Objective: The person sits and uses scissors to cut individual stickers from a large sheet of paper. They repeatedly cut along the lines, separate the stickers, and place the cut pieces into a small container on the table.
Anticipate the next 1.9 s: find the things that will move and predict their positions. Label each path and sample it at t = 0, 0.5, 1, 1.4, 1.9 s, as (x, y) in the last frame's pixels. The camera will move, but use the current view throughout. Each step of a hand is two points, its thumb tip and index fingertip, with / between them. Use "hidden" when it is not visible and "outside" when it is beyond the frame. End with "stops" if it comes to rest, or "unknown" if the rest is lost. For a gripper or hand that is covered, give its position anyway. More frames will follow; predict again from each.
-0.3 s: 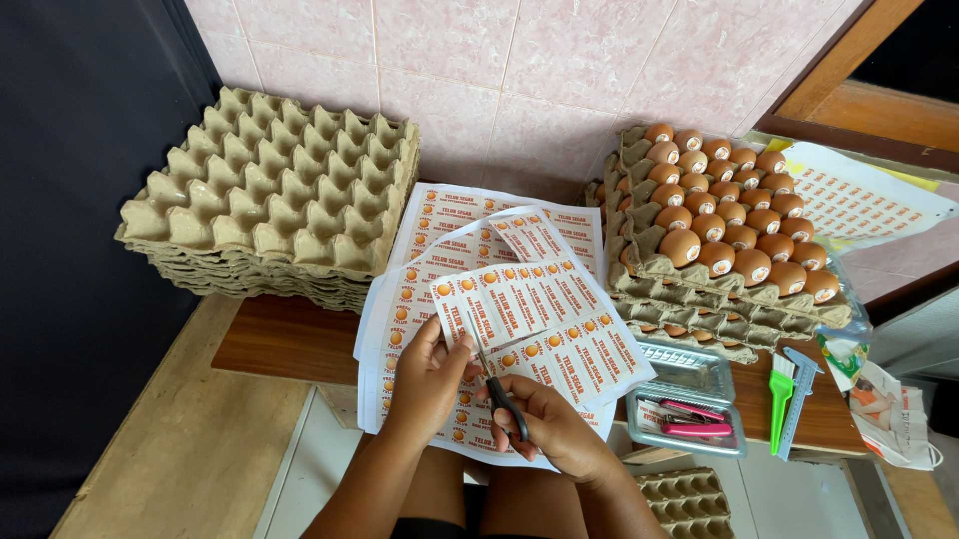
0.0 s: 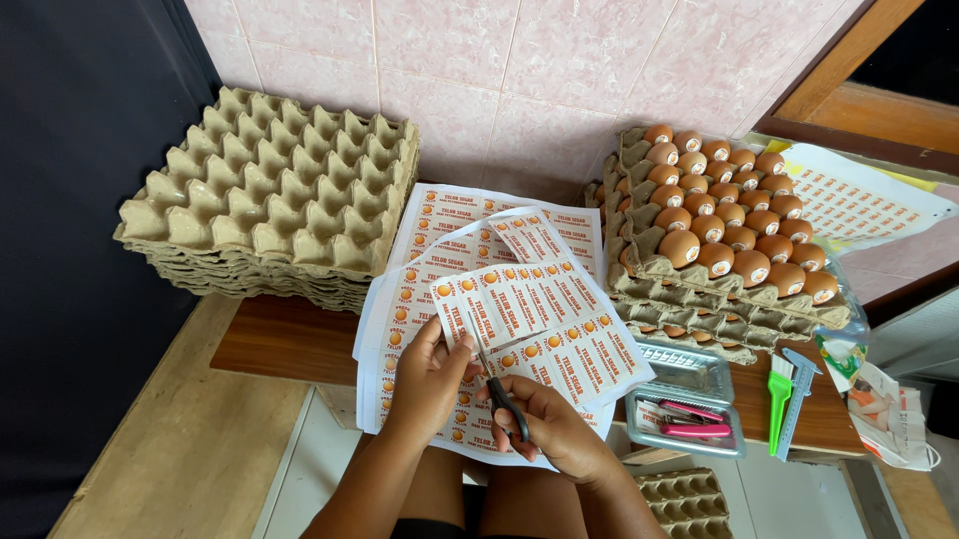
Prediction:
left hand: (470, 337)/(475, 323) (469, 338)/(475, 326) (468, 339)/(476, 327) (461, 326)/(468, 310) (447, 300)/(452, 321)

